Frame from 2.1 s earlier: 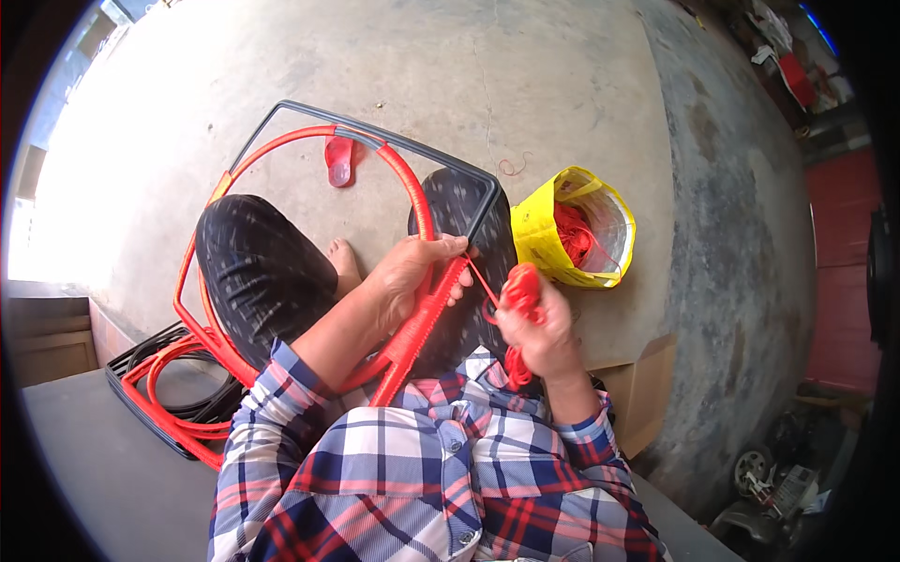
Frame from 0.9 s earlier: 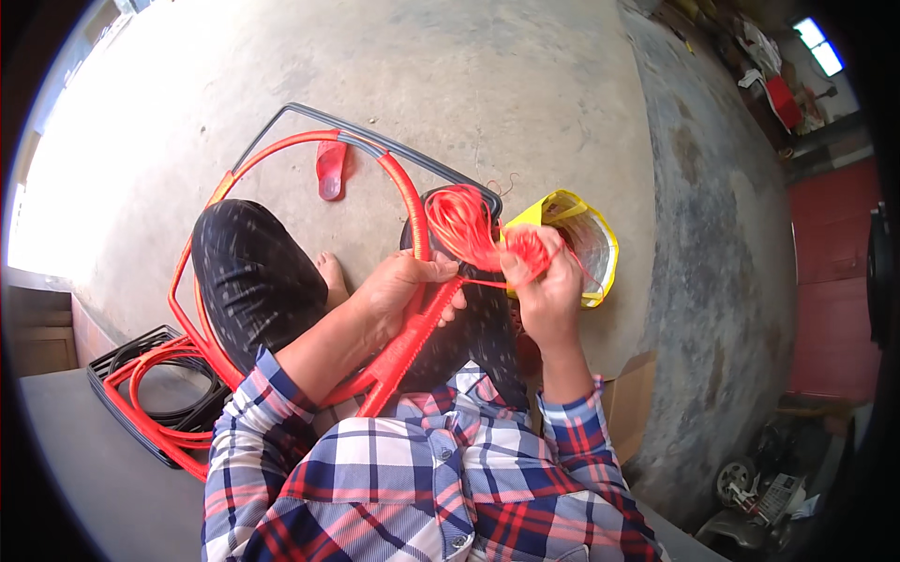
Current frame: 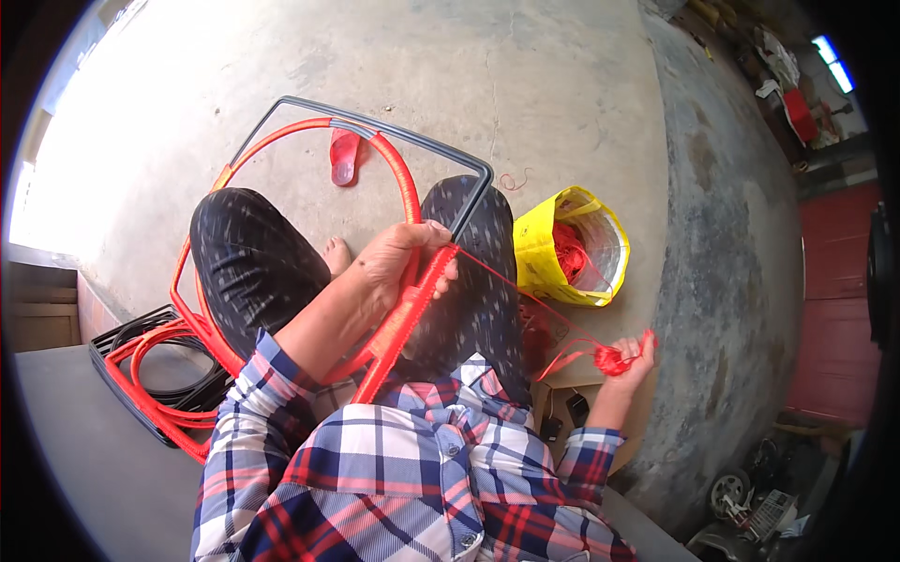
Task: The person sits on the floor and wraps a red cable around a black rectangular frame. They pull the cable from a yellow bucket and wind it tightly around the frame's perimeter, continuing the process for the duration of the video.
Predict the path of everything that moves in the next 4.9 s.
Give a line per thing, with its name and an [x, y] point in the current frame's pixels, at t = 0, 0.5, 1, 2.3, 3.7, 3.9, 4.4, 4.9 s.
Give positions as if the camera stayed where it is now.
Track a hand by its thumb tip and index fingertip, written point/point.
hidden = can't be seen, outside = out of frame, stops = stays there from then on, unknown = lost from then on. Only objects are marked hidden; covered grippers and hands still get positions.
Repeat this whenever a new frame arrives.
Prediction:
bundle of red cord: [616, 358] [492, 225] [474, 225] [564, 393] [635, 341] [602, 337] [534, 339] [501, 232]
left hand: [442, 231]/[444, 241] [432, 233]/[427, 201] [441, 220]/[467, 232] [460, 237]/[467, 259] [459, 245]/[458, 256] [461, 246]/[461, 258] [456, 244]/[464, 253] [441, 235]/[438, 196]
right hand: [650, 329]/[636, 339] [484, 225]/[489, 209] [494, 261]/[508, 254] [548, 392]/[561, 386] [658, 332]/[650, 333] [625, 310]/[621, 316] [523, 320]/[531, 338] [485, 228]/[486, 216]

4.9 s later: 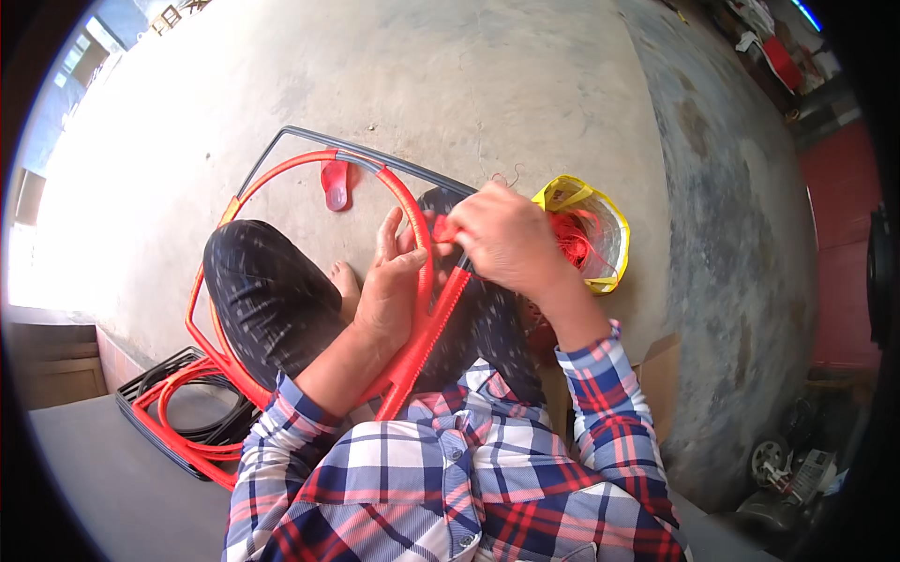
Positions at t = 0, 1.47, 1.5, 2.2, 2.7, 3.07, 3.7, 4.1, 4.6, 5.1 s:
bundle of red cord: [485, 236] [536, 305] [530, 315] [482, 260] [507, 285] [646, 336] [549, 327] [495, 228] [459, 227] [676, 341]
left hand: [424, 248]/[421, 211] [455, 253]/[463, 266] [456, 250]/[464, 264] [456, 258]/[466, 274] [456, 254]/[461, 267] [455, 253]/[459, 264] [448, 252]/[454, 260] [415, 244]/[419, 213] [427, 232]/[455, 239] [459, 261]/[464, 272]
right hand: [469, 235]/[468, 223] [514, 308]/[511, 294] [513, 318]/[509, 305] [478, 258]/[500, 193] [538, 293]/[538, 268] [675, 301]/[665, 300] [534, 300]/[536, 308] [482, 228]/[482, 213] [482, 264]/[498, 255] [690, 314]/[685, 295]

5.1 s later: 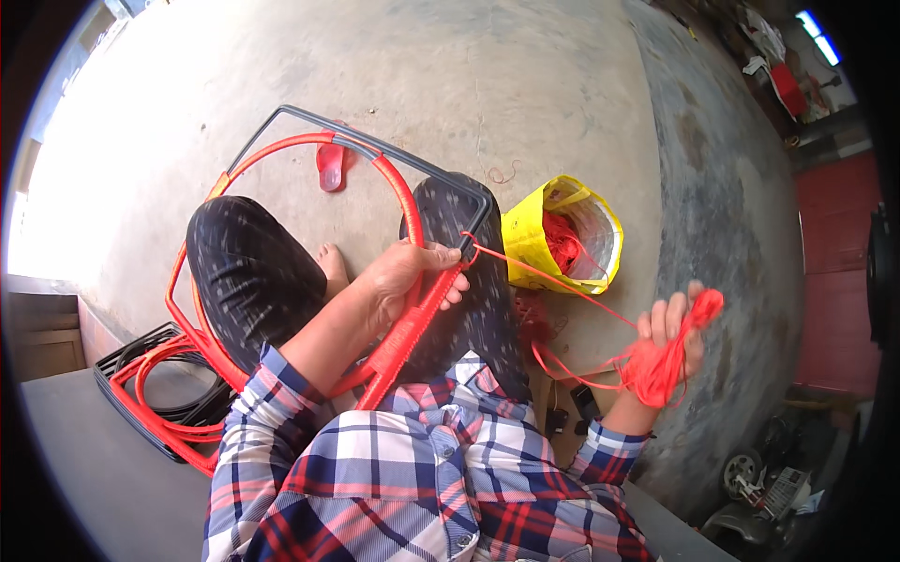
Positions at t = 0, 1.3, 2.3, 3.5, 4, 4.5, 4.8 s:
bundle of red cord: [668, 348] [477, 248] [566, 344] [462, 223] [461, 226] [543, 261] [665, 343]
left hand: [455, 251]/[460, 263] [456, 255]/[457, 262] [432, 232]/[438, 241] [436, 229]/[457, 238] [430, 231]/[452, 233] [442, 238]/[453, 245] [453, 251]/[457, 261]
right hand: [683, 324]/[679, 304] [476, 238]/[499, 182] [597, 326]/[585, 326] [500, 252]/[495, 246] [482, 262]/[495, 245] [553, 266]/[552, 261] [686, 337]/[687, 320]

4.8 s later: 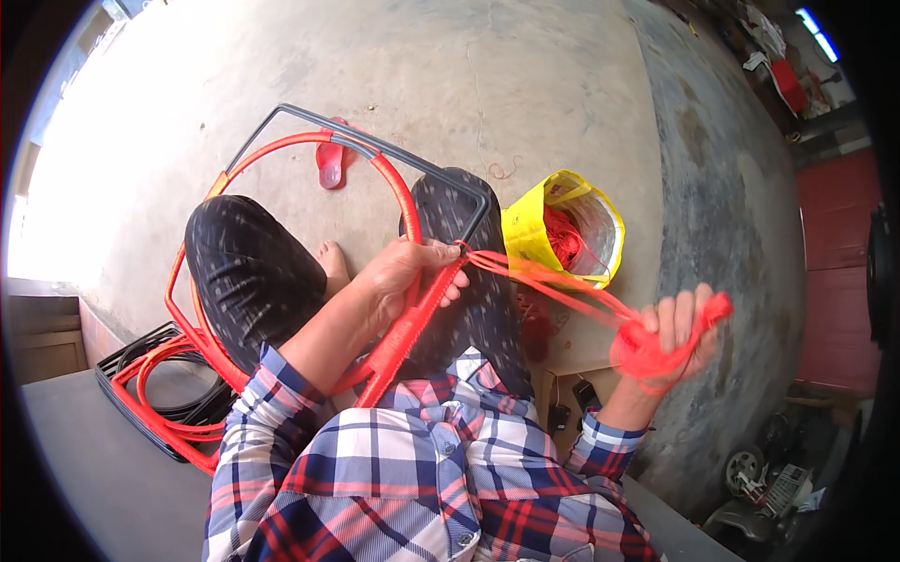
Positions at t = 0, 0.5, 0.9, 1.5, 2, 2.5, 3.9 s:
bundle of red cord: [668, 340] [510, 300] [685, 321] [483, 247] [577, 313] [525, 301] [460, 197]
left hand: [454, 247]/[458, 257] [455, 242]/[459, 256] [450, 244]/[452, 255] [459, 249]/[461, 259] [455, 244]/[458, 255] [454, 243]/[457, 254] [420, 212]/[451, 218]
right hand: [690, 333]/[691, 316] [488, 294]/[492, 289] [709, 289]/[705, 282] [475, 228]/[477, 192] [612, 306]/[600, 280] [521, 272]/[515, 255] [482, 247]/[500, 234]

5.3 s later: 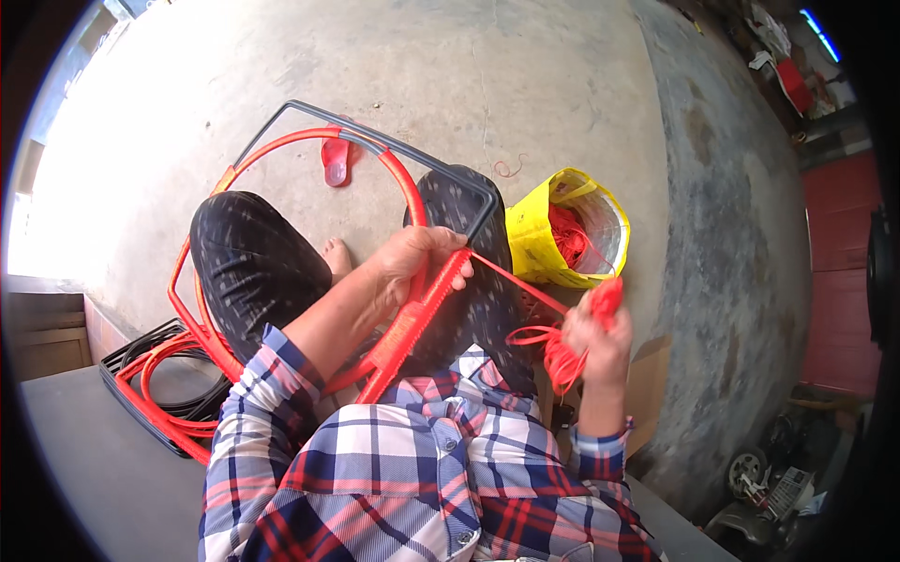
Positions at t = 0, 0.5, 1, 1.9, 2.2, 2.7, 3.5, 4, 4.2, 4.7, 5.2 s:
bundle of red cord: [581, 337] [489, 249] [544, 274] [530, 318] [571, 246] [490, 191] [637, 305] [520, 287] [527, 290] [508, 293] [478, 286]
left hand: [458, 235]/[461, 245] [460, 239]/[464, 251] [459, 238]/[461, 248] [453, 234]/[456, 244] [443, 226]/[450, 219] [425, 211]/[453, 214] [459, 243]/[464, 252] [451, 224]/[462, 243] [452, 227]/[459, 246] [461, 254]/[461, 261] [436, 215]/[436, 244]
right hand: [581, 314]/[579, 304] [486, 243]/[495, 190] [568, 277]/[567, 249] [514, 304]/[517, 316] [566, 232]/[568, 205] [514, 227]/[536, 217] [653, 280]/[648, 254] [497, 267]/[497, 262] [504, 281]/[506, 270] [492, 257]/[485, 264] [454, 256]/[458, 264]

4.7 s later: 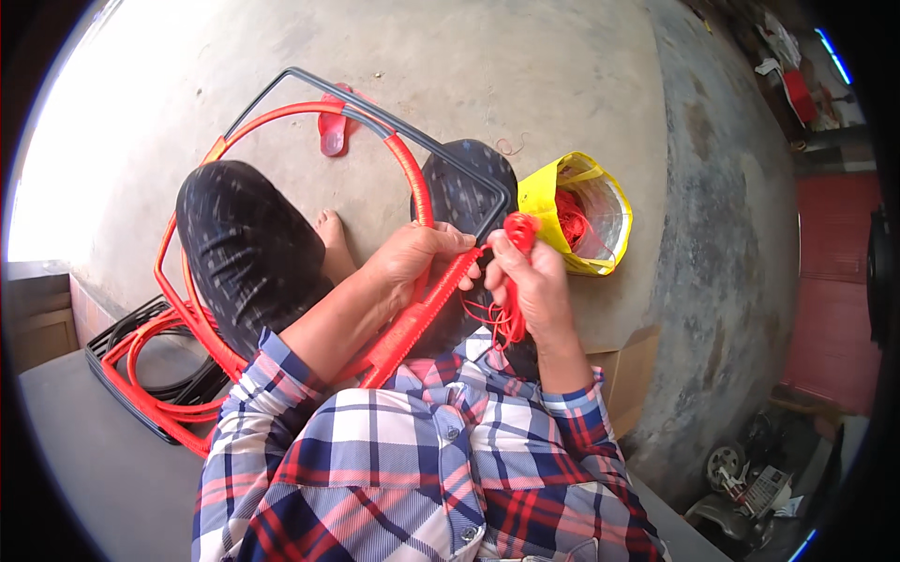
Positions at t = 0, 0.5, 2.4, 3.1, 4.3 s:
black metal frame with red-wrapped hoop: [332, 225] [326, 229] [398, 151] [444, 171] [503, 176]
bundle of red cord: [515, 277] [485, 268] [545, 303] [595, 323] [529, 189]
left hand: [467, 233]/[467, 240] [444, 191]/[443, 222] [498, 193]/[487, 184] [490, 171]/[482, 172] [544, 194]/[529, 204]
right hand: [501, 239]/[492, 245] [462, 235]/[465, 244] [559, 292]/[555, 266] [632, 307]/[612, 277] [527, 231]/[562, 196]

